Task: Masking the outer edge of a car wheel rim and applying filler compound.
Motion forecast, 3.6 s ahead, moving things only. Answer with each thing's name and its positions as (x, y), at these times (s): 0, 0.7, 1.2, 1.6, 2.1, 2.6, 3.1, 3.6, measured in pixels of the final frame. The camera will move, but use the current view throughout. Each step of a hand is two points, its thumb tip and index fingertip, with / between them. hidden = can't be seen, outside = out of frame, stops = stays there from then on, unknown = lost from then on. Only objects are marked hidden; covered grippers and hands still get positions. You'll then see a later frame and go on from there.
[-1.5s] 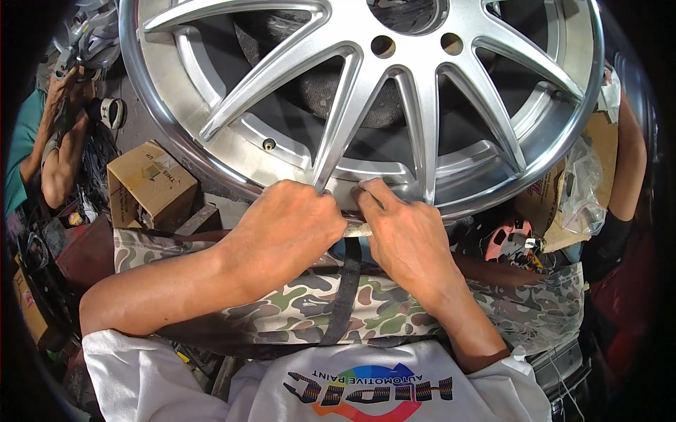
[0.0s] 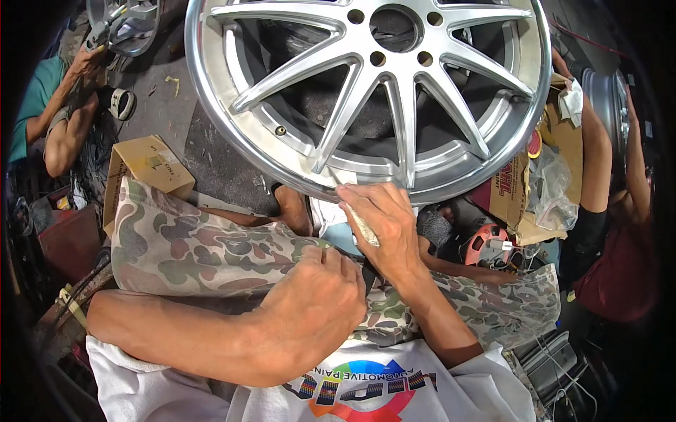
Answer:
tape-wrapped craft knife: (360, 224) (376, 214) (397, 219) (364, 209) (364, 213) (453, 226) (518, 68) (470, 32)
left hand: (330, 302)/(341, 272) (328, 278)/(329, 260) (330, 259)/(334, 234) (339, 272)/(324, 244) (337, 276)/(323, 250) (339, 227)/(323, 204) (396, 259)/(386, 238) (381, 192)/(365, 172)
right hand: (348, 209)/(341, 190) (367, 207)/(364, 189) (382, 210)/(378, 191) (352, 207)/(350, 189) (351, 209)/(348, 191) (431, 209)/(438, 192) (492, 51)/(491, 50) (451, 31)/(471, 22)

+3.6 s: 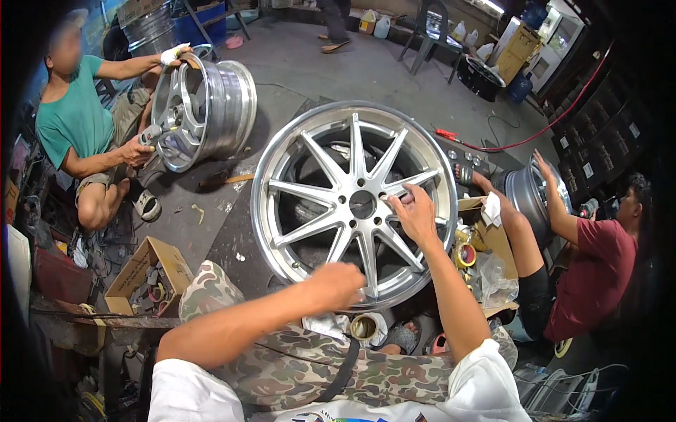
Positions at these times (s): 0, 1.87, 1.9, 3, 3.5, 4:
roll of cream masking tape: (363, 327) (366, 326) (365, 325) (391, 333) (413, 318) (412, 315)
left hand: (358, 298)/(348, 288) (283, 162)/(274, 158) (283, 162)/(274, 158) (383, 303)/(372, 267) (382, 305)/(377, 276) (388, 276)/(383, 276)
right hand: (392, 200)/(404, 190) (359, 345)/(368, 334) (362, 344)/(368, 333) (396, 330)/(392, 323) (395, 323)/(394, 319) (391, 325)/(392, 320)

